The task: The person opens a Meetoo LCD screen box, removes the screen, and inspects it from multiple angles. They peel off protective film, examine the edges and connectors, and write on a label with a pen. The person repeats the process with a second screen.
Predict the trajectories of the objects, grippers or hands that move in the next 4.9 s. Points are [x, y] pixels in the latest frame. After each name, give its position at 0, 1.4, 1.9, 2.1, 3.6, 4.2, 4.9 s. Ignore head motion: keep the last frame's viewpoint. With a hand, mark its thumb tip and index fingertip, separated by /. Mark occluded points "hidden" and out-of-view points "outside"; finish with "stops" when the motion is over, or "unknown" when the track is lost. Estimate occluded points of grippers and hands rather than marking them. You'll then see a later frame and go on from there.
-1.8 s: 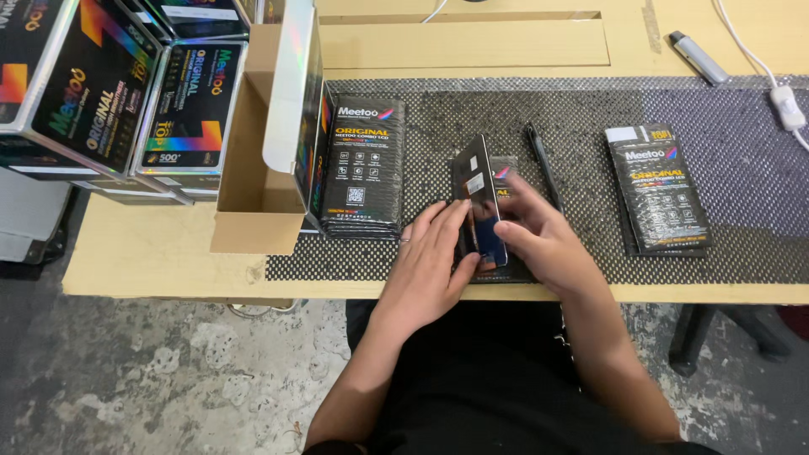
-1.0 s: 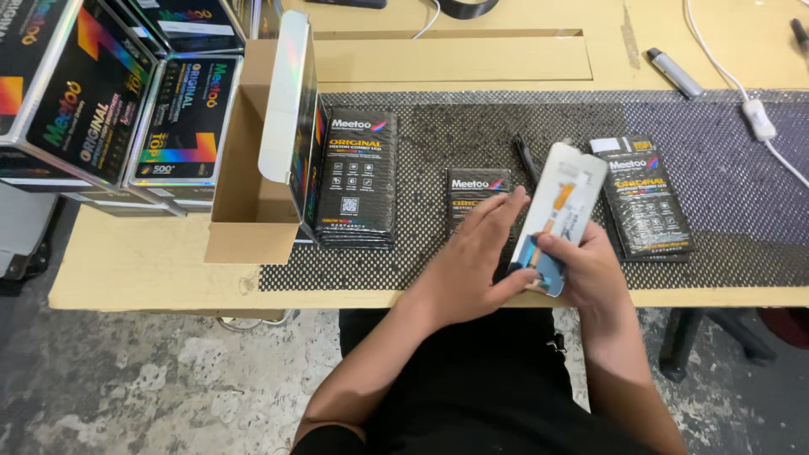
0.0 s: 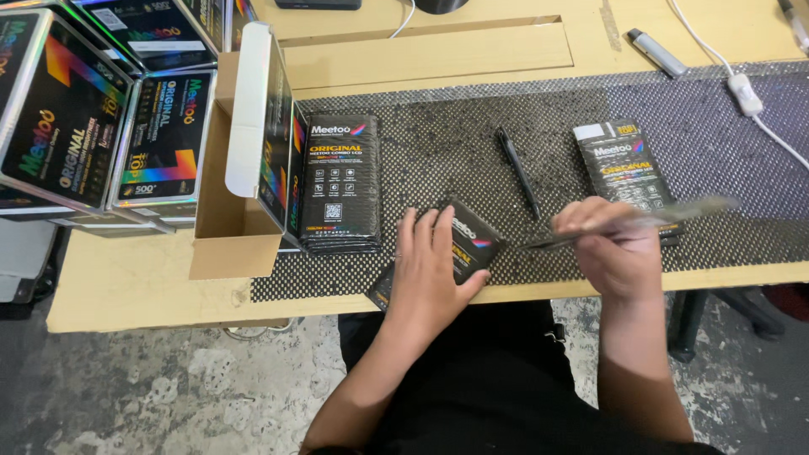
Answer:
phone LCD screen with flex cable: [626, 224] [689, 259] [589, 219] [558, 220] hidden hidden hidden
black Meetoo bubble pouch: [440, 257] [485, 301] [470, 315] [466, 321] [683, 161] [631, 176] [629, 176]
left hand: [485, 286]/[449, 214] [480, 350]/[529, 260] [456, 335]/[525, 301] [442, 326]/[528, 284] [498, 262]/[492, 214] [499, 265]/[501, 223] [446, 282]/[460, 271]
right hand: [576, 251]/[588, 237] [744, 265]/[674, 292] [531, 289]/[520, 281] [520, 285]/[500, 277] [713, 207]/[741, 172] [630, 223]/[649, 188] [602, 235]/[651, 193]

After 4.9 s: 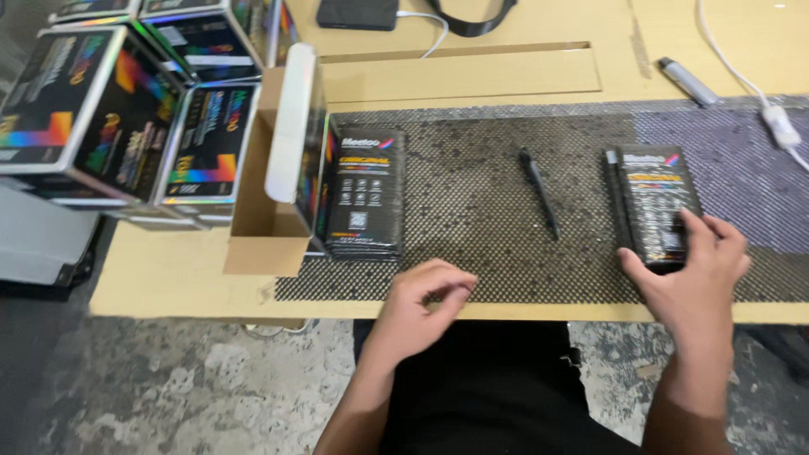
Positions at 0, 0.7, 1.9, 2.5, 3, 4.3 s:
black Meetoo bubble pouch: [365, 190] [372, 203] [482, 243] [482, 247] [497, 246] [483, 237]
left hand: [466, 298]/[480, 288] [392, 285]/[383, 250] [447, 281]/[452, 273] [449, 281]/[452, 274] [439, 279]/[433, 229] [470, 287]/[428, 214]
right hand: [627, 263]/[682, 224] [568, 273]/[567, 284] [555, 253]/[548, 239] [562, 247]/[577, 229] [579, 276]/[577, 262] [751, 254]/[727, 278]

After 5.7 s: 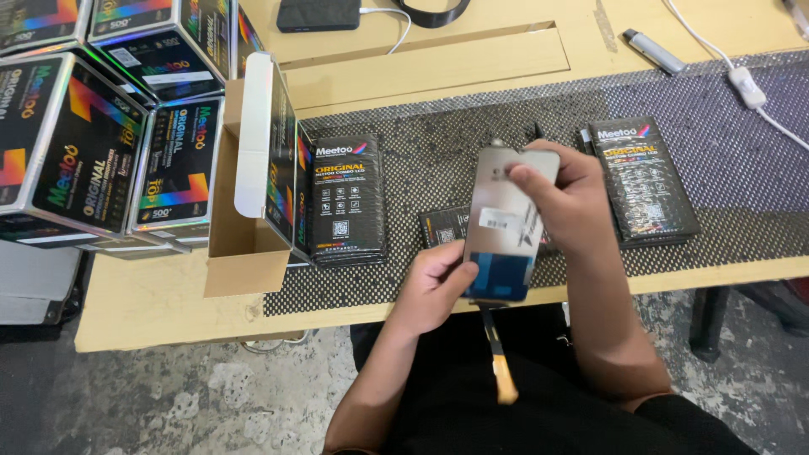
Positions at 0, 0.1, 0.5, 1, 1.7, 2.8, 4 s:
phone LCD screen with flex cable: [509, 225] [495, 204] [482, 151] [472, 156] [474, 155] [457, 152] [434, 147]
left hand: [476, 273]/[490, 261] [465, 257]/[484, 245] [455, 214]/[471, 205] [456, 205]/[468, 181] [456, 209]/[472, 186] [440, 205]/[449, 174] [448, 212]/[440, 174]
right hand: [513, 184]/[520, 186] [490, 199]/[496, 186] [483, 253]/[481, 238] [470, 259]/[475, 249] [467, 261]/[479, 267] [477, 241]/[469, 262] [517, 332]/[506, 332]

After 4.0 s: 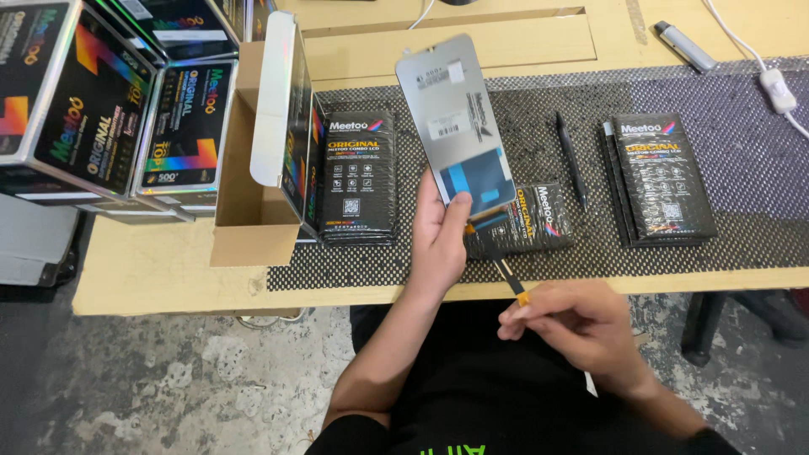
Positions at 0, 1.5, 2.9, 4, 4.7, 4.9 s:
phone LCD screen with flex cable: [456, 130] [479, 180] [503, 195] [498, 190] [490, 203] [490, 198]
left hand: [464, 199]/[457, 159] [470, 233]/[466, 197] [506, 227]/[508, 222] [500, 242]/[506, 231] [496, 255]/[509, 209] [494, 257]/[505, 219]
right hand: [529, 325]/[517, 324] [486, 255]/[479, 232] [499, 284]/[517, 195] [493, 272]/[502, 220] [517, 273]/[501, 258] [517, 277]/[501, 262]

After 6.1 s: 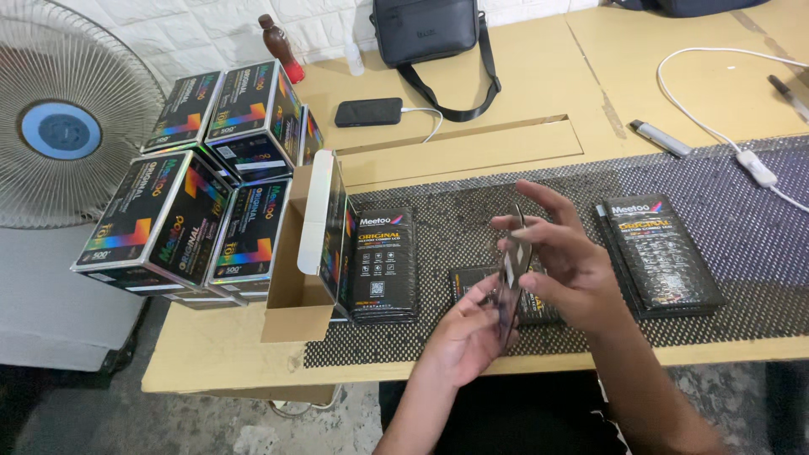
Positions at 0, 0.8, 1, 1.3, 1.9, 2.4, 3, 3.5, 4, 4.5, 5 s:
phone LCD screen with flex cable: [513, 278] [495, 299] [494, 295] [491, 281] [494, 254] [486, 251] [497, 249] [511, 255] [520, 266] [517, 280] [521, 282]
left hand: [501, 321]/[506, 282] [484, 300]/[487, 272] [482, 300]/[486, 270] [479, 298]/[479, 273] [466, 299]/[455, 283] [454, 302]/[435, 292] [489, 309]/[463, 282] [529, 335]/[522, 318] [538, 350]/[539, 340] [542, 365]/[543, 356] [539, 322]/[539, 309]
right hand: [526, 286]/[521, 246] [504, 361]/[498, 299] [506, 354]/[498, 292] [506, 330]/[501, 309] [514, 277]/[556, 222] [523, 266]/[593, 209] [504, 294]/[512, 240] [521, 290]/[519, 240] [530, 300]/[527, 236] [528, 314]/[514, 247] [532, 315]/[520, 247]

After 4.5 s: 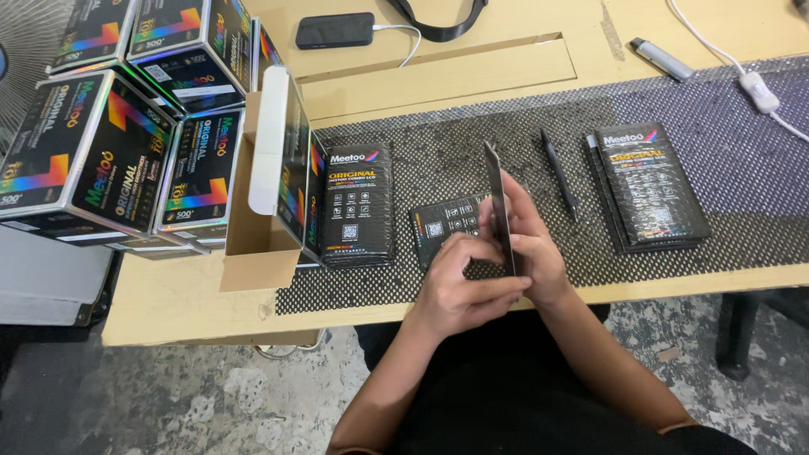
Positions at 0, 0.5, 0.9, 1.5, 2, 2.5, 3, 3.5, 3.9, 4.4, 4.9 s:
phone LCD screen with flex cable: [501, 212] [506, 214] [516, 229] [514, 242] [505, 217] [483, 230] [473, 216] stops
left hand: [524, 299]/[526, 290] [524, 254]/[525, 240] [535, 260]/[537, 240] [529, 273]/[530, 250] [519, 286]/[491, 213] [482, 284]/[474, 233] [471, 276]/[471, 242] [469, 277]/[471, 252] [468, 273]/[469, 250] [472, 280]/[476, 264] [472, 279]/[471, 264]
right hand: [512, 248]/[498, 177] [515, 249]/[505, 177] [525, 262]/[525, 188] [520, 273]/[525, 203] [504, 253]/[531, 180] [510, 276]/[504, 234] [511, 296]/[487, 245] [502, 318]/[487, 246] [489, 324]/[482, 244] [472, 338]/[481, 256] [477, 340]/[477, 263]

